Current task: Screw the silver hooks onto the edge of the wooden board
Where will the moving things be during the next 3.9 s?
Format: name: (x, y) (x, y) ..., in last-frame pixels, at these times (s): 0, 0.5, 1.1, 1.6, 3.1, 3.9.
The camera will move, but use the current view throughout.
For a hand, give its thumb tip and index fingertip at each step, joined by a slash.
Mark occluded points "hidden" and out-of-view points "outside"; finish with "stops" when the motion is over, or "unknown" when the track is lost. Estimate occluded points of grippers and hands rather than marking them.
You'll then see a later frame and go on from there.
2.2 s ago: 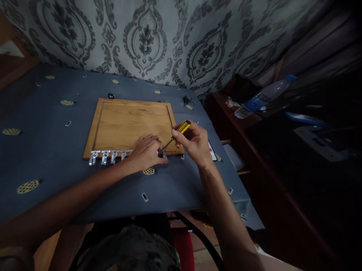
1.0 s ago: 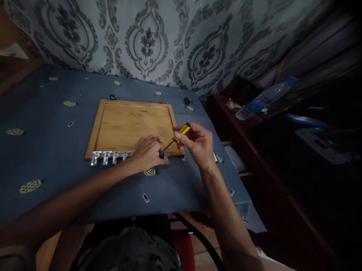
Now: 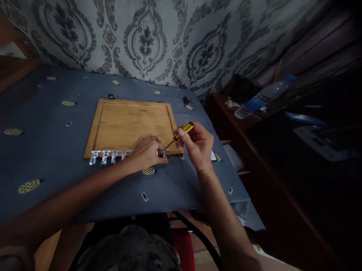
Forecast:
right hand: (177, 129)/(180, 130) (172, 134)/(176, 132) (172, 131)/(173, 128) (182, 126)/(191, 131) (173, 135)/(177, 135) (183, 128)/(189, 131)

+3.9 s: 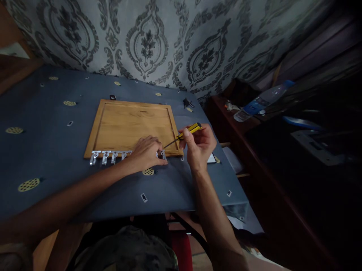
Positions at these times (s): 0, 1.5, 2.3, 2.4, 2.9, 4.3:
right hand: (183, 130)/(189, 133) (176, 134)/(181, 134) (178, 133)/(183, 135) (180, 133)/(181, 133) (177, 135)/(184, 136) (182, 132)/(190, 136)

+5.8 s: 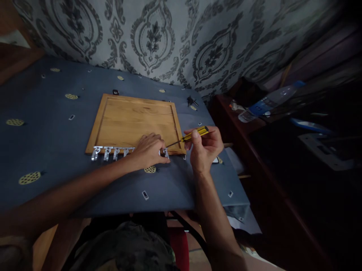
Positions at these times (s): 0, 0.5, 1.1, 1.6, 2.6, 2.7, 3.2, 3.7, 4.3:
right hand: (192, 130)/(198, 134) (183, 133)/(190, 135) (182, 133)/(187, 135) (190, 132)/(188, 131) (180, 134)/(185, 136) (180, 134)/(187, 136) (189, 132)/(194, 136) (183, 134)/(187, 135) (180, 134)/(186, 136)

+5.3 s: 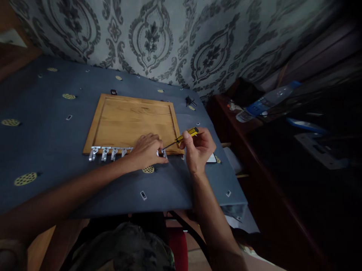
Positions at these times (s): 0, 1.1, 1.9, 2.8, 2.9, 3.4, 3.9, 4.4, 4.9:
right hand: (183, 131)/(189, 135) (172, 135)/(184, 136) (182, 130)/(188, 137) (175, 134)/(174, 131) (175, 134)/(174, 131) (175, 134)/(175, 132) (176, 134)/(176, 132) (182, 130)/(182, 129) (180, 131)/(180, 133)

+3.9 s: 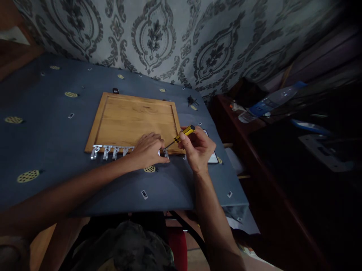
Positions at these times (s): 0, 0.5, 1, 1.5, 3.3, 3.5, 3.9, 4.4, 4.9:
left hand: (168, 161)/(162, 151) (168, 161)/(162, 151) (168, 161)/(162, 151) (168, 160)/(161, 149) (80, 92)/(80, 101) (79, 94)/(77, 101) (82, 98)/(81, 100) (124, 124)/(123, 122) (115, 120)/(118, 120)
right hand: (179, 134)/(178, 132) (185, 129)/(184, 129) (182, 131)/(182, 132) (177, 132)/(178, 134) (183, 129)/(184, 138) (183, 129)/(184, 138) (181, 130)/(180, 134) stops

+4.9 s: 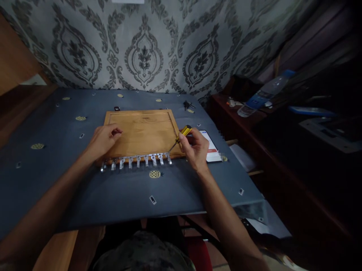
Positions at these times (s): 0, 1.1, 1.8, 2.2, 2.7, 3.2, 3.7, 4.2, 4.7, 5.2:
left hand: (119, 134)/(122, 134) (162, 150)/(167, 153) (165, 149)/(169, 149) (165, 150)/(170, 149) (164, 151)/(171, 149) (162, 153)/(171, 150) (162, 151)/(167, 152) (173, 169)/(163, 156) (172, 165)/(163, 156) (171, 164)/(164, 157)

